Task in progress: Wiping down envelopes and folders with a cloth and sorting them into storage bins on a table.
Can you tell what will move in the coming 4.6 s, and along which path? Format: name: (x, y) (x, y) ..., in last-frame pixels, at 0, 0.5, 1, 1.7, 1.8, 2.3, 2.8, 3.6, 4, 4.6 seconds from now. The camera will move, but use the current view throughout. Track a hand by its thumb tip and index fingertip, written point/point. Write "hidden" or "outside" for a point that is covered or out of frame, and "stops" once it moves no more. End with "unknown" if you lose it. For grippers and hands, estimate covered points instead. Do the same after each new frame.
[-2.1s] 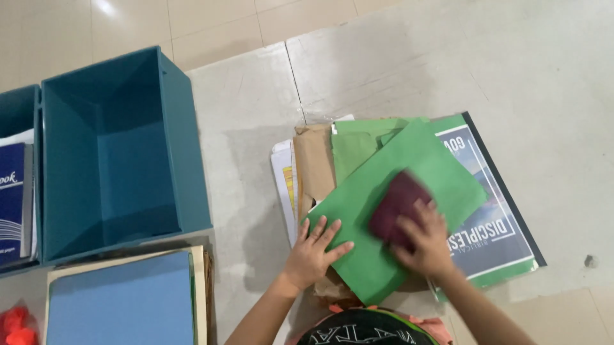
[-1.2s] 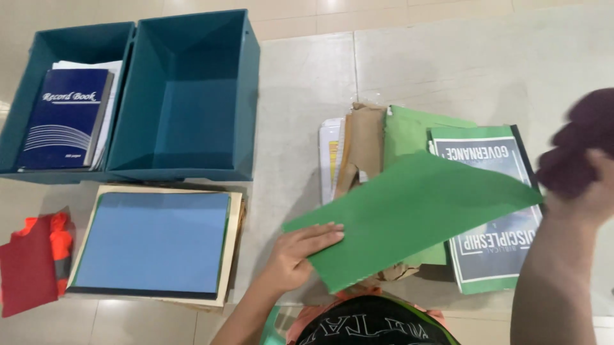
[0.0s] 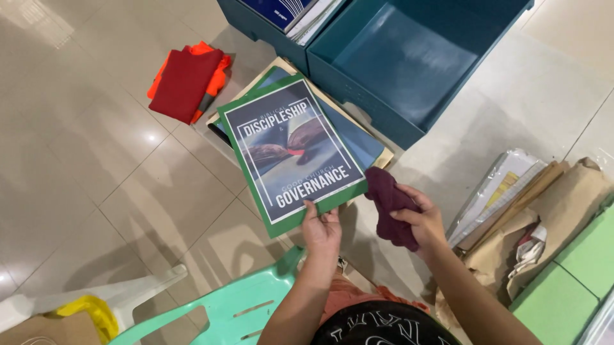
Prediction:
maroon cloth: (391, 208) (407, 203) stops
green Discipleship folder: (293, 153) (310, 146) (312, 149) (307, 148) (310, 147) (315, 133) (312, 139) (309, 148) (307, 149) (294, 154)
blue folder: (353, 139) (353, 139) (353, 139) (218, 114) (219, 113) (260, 170) (251, 167) hidden hidden (345, 135)
left hand: (305, 201)/(309, 192) (331, 188)/(354, 182) (320, 205)/(328, 201) (252, 166)/(253, 162) (250, 159)/(253, 157) (266, 168)/(264, 160) (266, 173)/(257, 159) (258, 158)/(233, 159) (268, 163)/(234, 158) (259, 167)/(231, 161)
right hand: (393, 215)/(397, 187) (413, 208)/(415, 185) (404, 232)/(412, 211) (311, 212)/(299, 182) (316, 207)/(302, 180) (319, 181)/(315, 169) (311, 207)/(313, 185) (297, 218)/(289, 197) (349, 150)/(357, 123) (350, 158)/(354, 134)

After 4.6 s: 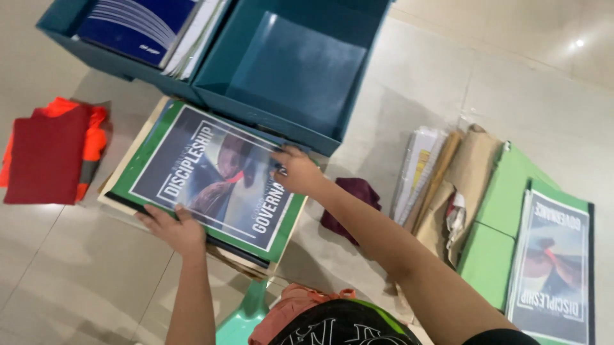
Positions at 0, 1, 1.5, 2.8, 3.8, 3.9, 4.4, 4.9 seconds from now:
maroon cloth: (351, 206) (383, 215) (587, 293) outside (563, 343) (565, 333) (580, 308) outside
green Discipleship folder with black spine: (552, 264) (552, 264) (552, 264) (589, 341) (540, 320) (532, 328) (538, 321) outside
left hand: (179, 205)/(143, 206) (356, 238)/(369, 209) (512, 296)/(542, 290) (580, 342)/(596, 327) (490, 277)/(473, 257) (474, 284)/(466, 260) (500, 286)/(488, 273) (551, 341)/outside
right hand: (276, 175)/(276, 149) outside (498, 313)/(533, 274) outside/(558, 338) (499, 339)/(533, 322) (492, 328)/(525, 308) (531, 293)/(557, 288) outside

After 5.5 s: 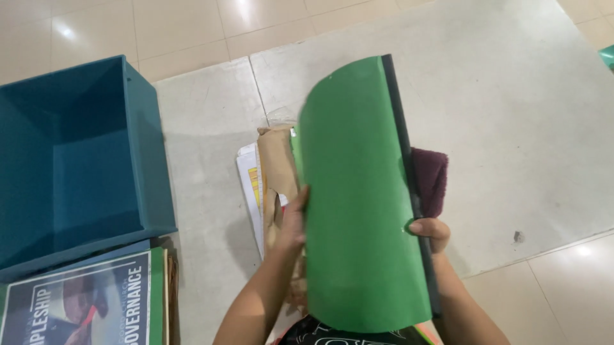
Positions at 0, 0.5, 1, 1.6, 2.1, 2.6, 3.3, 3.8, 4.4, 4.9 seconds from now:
maroon cloth: (429, 182) (356, 216) (307, 174) (386, 193) hidden hidden hidden (411, 186) stops
green Discipleship folder with black spine: (365, 196) (323, 199) (321, 196) (324, 214) (430, 190) (464, 169) (457, 149) (287, 215) (271, 205) (205, 213)
left hand: (308, 184)/(324, 177) (290, 203)/(286, 191) (273, 196)/(282, 190) (295, 216)/(290, 207) (426, 196)/(424, 179) (393, 179)/(389, 171) (394, 177)/(393, 171) (250, 229)/(252, 222) (240, 229)/(217, 209) (184, 277)/(168, 263)
right hand: (420, 229)/(394, 194) (337, 259)/(337, 222) (293, 216)/(286, 184) (361, 209)/(375, 183) (451, 207)/(444, 174) (522, 221)/(527, 202) (532, 167)/(521, 164) (332, 190)/(328, 194) (305, 163)/(308, 170) (249, 191)/(247, 170)

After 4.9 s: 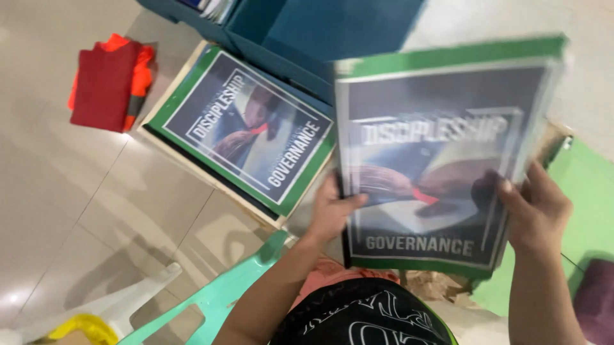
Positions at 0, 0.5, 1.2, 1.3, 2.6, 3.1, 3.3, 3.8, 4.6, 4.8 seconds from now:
maroon cloth: (597, 299) (597, 299) (597, 299) (597, 299) (607, 193) (563, 312) (570, 321) (572, 253) (576, 130) (595, 169)
green Discipleship folder with black spine: (436, 163) (248, 141) stops
light green string-tie envelope: (576, 211) (576, 211) (576, 211) (576, 211) (576, 259) (563, 273) (579, 289) outside (549, 209) (552, 210)
left hand: (365, 197)/(357, 173) (241, 169)/(196, 167) (244, 177)/(204, 169) (285, 170)/(254, 152) (504, 241)/(505, 198) (521, 214)/(545, 231) (550, 265)/(563, 275) outside (488, 179)/(482, 171) (490, 178)/(484, 168)
right hand: (501, 182)/(513, 159) (310, 119)/(292, 106) (456, 195)/(452, 182) (567, 226)/(575, 219) (569, 205)/(604, 189) (539, 341)/(566, 321) outside/(581, 336) unknown

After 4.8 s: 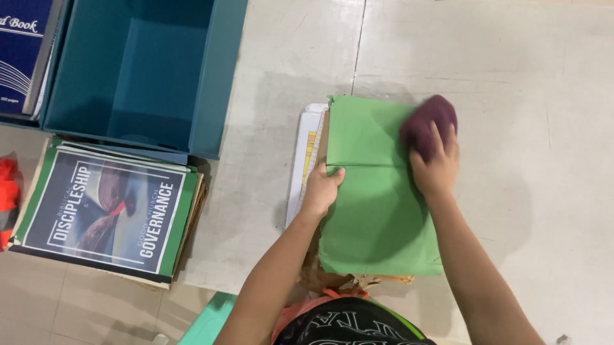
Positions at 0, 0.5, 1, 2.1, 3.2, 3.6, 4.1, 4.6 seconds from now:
maroon cloth: (429, 127) (379, 237) (235, 274) (173, 227) (499, 288) (384, 173) (363, 222) (474, 220)
light green string-tie envelope: (381, 187) (391, 196) (119, 281) (75, 236) (105, 234) stops
torn brown envelope: (321, 273) (321, 273) (321, 273) (321, 273) (382, 213) (379, 214) (386, 202) (385, 209)
left hand: (343, 169)/(341, 159) (356, 181)/(353, 177) (107, 286)/(109, 258) (133, 243)/(110, 234) (363, 158)/(341, 141) (349, 159)/(336, 149) (350, 153)/(341, 149) (360, 184)/(356, 174)
right hand: (411, 155)/(431, 124) (379, 267)/(382, 235) (280, 294)/(271, 267) (190, 221)/(197, 207) (486, 297)/(507, 280) (355, 196)/(371, 165) (356, 252)/(353, 226) (488, 217)/(488, 193)

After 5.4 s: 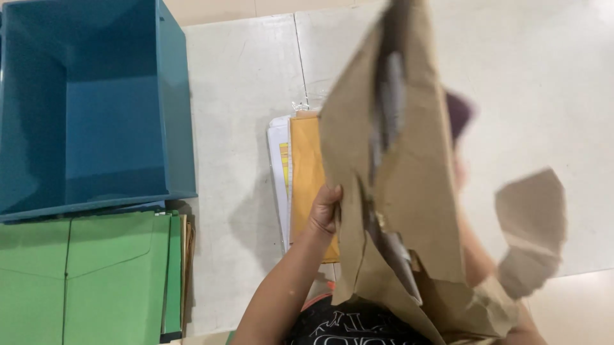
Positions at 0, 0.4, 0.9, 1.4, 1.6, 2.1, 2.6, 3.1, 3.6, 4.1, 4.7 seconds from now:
maroon cloth: (457, 113) (444, 127) (431, 141) (330, 187) (352, 128) (322, 215) (431, 142) (444, 199) stops
torn brown envelope: (398, 187) (402, 181) (406, 183) (343, 176) (344, 184) (344, 172) (345, 186) (376, 209) (310, 321) (295, 241) (345, 220)
left hand: (339, 188)/(353, 172) (350, 181)/(351, 175) (393, 169)/(367, 149) (266, 177)/(286, 173) (285, 193)/(291, 183) (283, 193)/(288, 186) (292, 195)/(296, 183) (348, 199)/(345, 197) (300, 255)/(295, 252) (365, 282)/(372, 270) (289, 209)/(287, 207)
right hand: (445, 158)/(434, 135) (428, 198)/(427, 178) (408, 197)/(410, 176) (329, 228)/(318, 194) (329, 158)/(336, 128) (333, 256)/(317, 221) (422, 151)/(433, 130) (409, 169)/(401, 123) (356, 207)/(342, 194) (347, 211)/(340, 203) (398, 179)/(401, 169)

